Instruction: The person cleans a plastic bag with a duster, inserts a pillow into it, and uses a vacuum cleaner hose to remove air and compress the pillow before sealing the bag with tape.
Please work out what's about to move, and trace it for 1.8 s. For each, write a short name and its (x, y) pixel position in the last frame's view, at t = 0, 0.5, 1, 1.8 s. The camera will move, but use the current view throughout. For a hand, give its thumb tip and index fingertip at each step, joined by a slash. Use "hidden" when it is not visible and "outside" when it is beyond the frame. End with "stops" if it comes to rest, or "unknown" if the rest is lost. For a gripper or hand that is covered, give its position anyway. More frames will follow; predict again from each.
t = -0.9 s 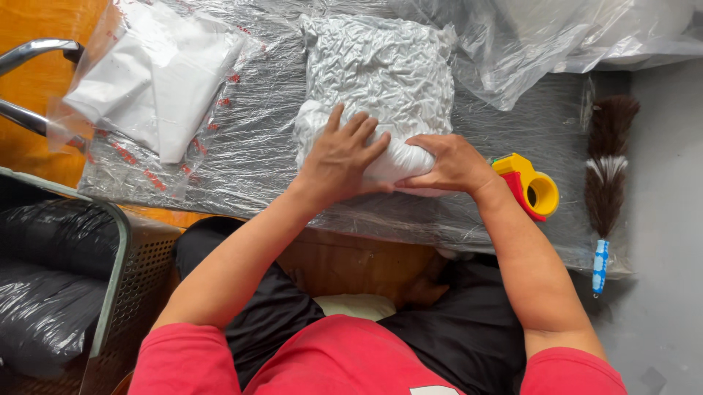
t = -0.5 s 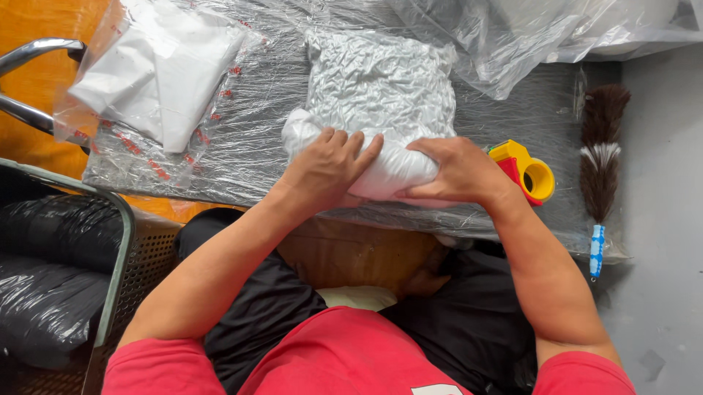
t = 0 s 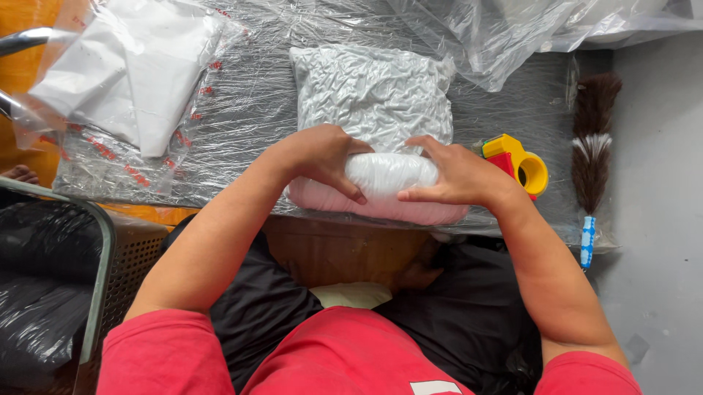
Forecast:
white vacuum-compressed pillow in plastic bag: (376, 136) (367, 121) (371, 112) (387, 165)
left hand: (364, 208)/(368, 160) (371, 175)/(369, 148) (365, 199)/(388, 120) (375, 218)/(383, 150)
right hand: (401, 202)/(403, 152) (398, 201)/(397, 143) (406, 181)/(398, 124) (420, 212)/(403, 149)

